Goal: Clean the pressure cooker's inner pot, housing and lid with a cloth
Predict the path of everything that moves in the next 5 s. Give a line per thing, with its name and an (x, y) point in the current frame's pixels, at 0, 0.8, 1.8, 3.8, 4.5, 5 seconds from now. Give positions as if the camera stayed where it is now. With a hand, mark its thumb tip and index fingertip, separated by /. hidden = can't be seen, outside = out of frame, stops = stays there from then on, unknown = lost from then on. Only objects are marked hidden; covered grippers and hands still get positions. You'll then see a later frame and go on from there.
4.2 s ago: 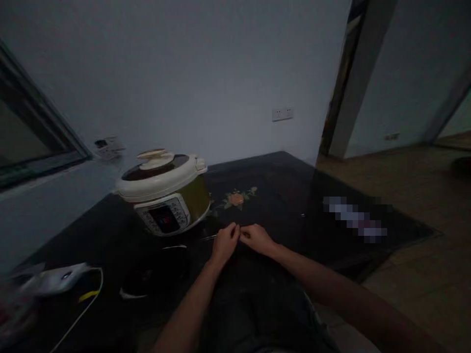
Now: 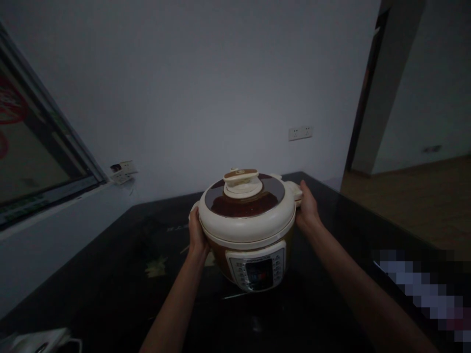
left hand: (202, 204)/(210, 201) (202, 208)/(210, 205) (125, 281)/(128, 268) unknown
right hand: (300, 181)/(290, 184) (297, 182)/(288, 185) (306, 285)/(299, 276) unknown

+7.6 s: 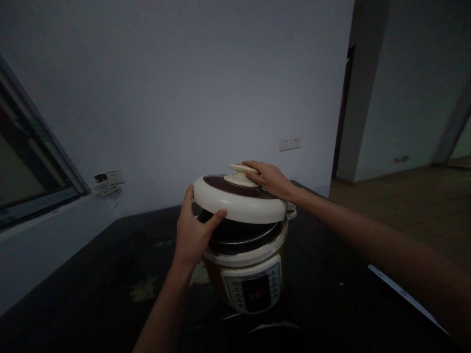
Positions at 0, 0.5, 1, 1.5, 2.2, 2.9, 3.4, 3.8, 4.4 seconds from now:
cream and brown hinged cooker lid: (240, 194) (260, 168) (298, 148) (324, 150) (330, 151) stops
dark inner pot with copper exterior: (243, 233) (243, 233) (243, 233) (243, 233) (243, 233) (243, 233) (243, 233) (241, 221) (238, 219)
left hand: (223, 207)/(193, 184) (260, 161)/(228, 130) (320, 123)/(307, 93) (374, 113)/(363, 98) (336, 129)/(332, 112) (244, 163)/(245, 165) (208, 203)/(200, 208) (212, 209)/(201, 219) (208, 208)/(202, 215)
right hand: (245, 173)/(240, 166) (274, 150)/(267, 145) (305, 148)/(298, 137) (333, 158)/(327, 155) (336, 165)/(330, 158) (339, 162)/(334, 160) (326, 235)/(330, 248) (270, 207)/(281, 213) (269, 201)/(282, 212)

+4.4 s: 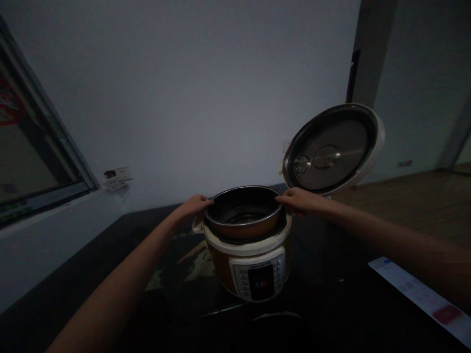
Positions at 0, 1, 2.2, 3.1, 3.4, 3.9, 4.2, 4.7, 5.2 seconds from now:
dark inner pot with copper exterior: (244, 213) (235, 178) outside outside outside outside stops
black and grey cloth: (277, 332) (277, 332) (277, 332) (277, 332) (277, 332) (277, 332) (277, 332) outside outside
left hand: (215, 204)/(209, 210) (193, 146)/(192, 158) outside outside outside outside unknown
right hand: (274, 198)/(286, 208) (279, 141)/(283, 158) outside outside outside (221, 325)/(233, 338) (233, 320)/(237, 343) (326, 318)/(328, 341) (365, 332)/(366, 351)

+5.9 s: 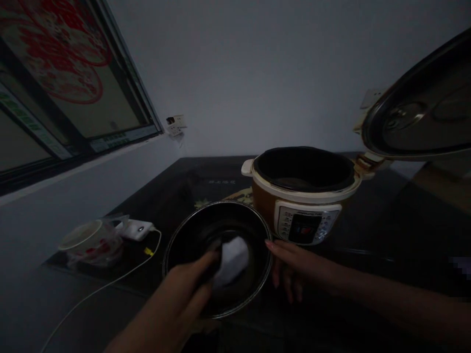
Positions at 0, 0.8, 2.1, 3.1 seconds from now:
dark inner pot with copper exterior: (218, 257) (216, 263) (223, 260) (225, 273)
black and grey cloth: (308, 320) (245, 305) (258, 295) (194, 268)
right hand: (263, 238)/(268, 261) (259, 244)/(251, 219) (266, 251)/(270, 225) (269, 260)/(272, 229)

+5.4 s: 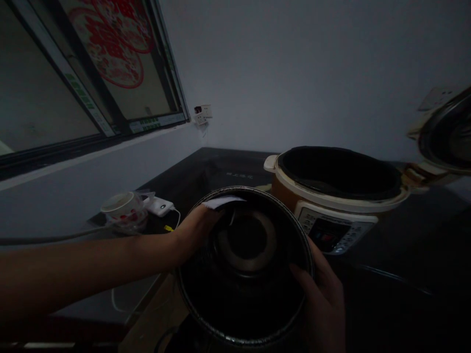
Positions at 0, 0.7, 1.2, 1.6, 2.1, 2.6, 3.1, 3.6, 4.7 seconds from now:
dark inner pot with copper exterior: (245, 263) (243, 260) (251, 257) (246, 262) (244, 260) (247, 252) (250, 257) (251, 258) (245, 250)
black and grey cloth: (221, 209) (281, 291) (286, 283) (287, 256) (278, 226) (288, 238) (278, 218) (242, 210) (261, 206)
left hand: (206, 231)/(236, 215) (271, 324)/(292, 312) (300, 306)/(319, 322) (303, 267)/(310, 268) (269, 203)/(303, 203) (301, 247)/(316, 254) (267, 199)/(282, 197) (220, 197)/(230, 184) (261, 220)/(267, 205)
right hand: (293, 258)/(298, 231) (290, 257)/(295, 231) (309, 254)/(307, 236) (306, 265)/(304, 240) (292, 280)/(300, 247) (294, 270)/(302, 242) (298, 270)/(305, 242) (300, 272)/(307, 245) (287, 273)/(302, 242)

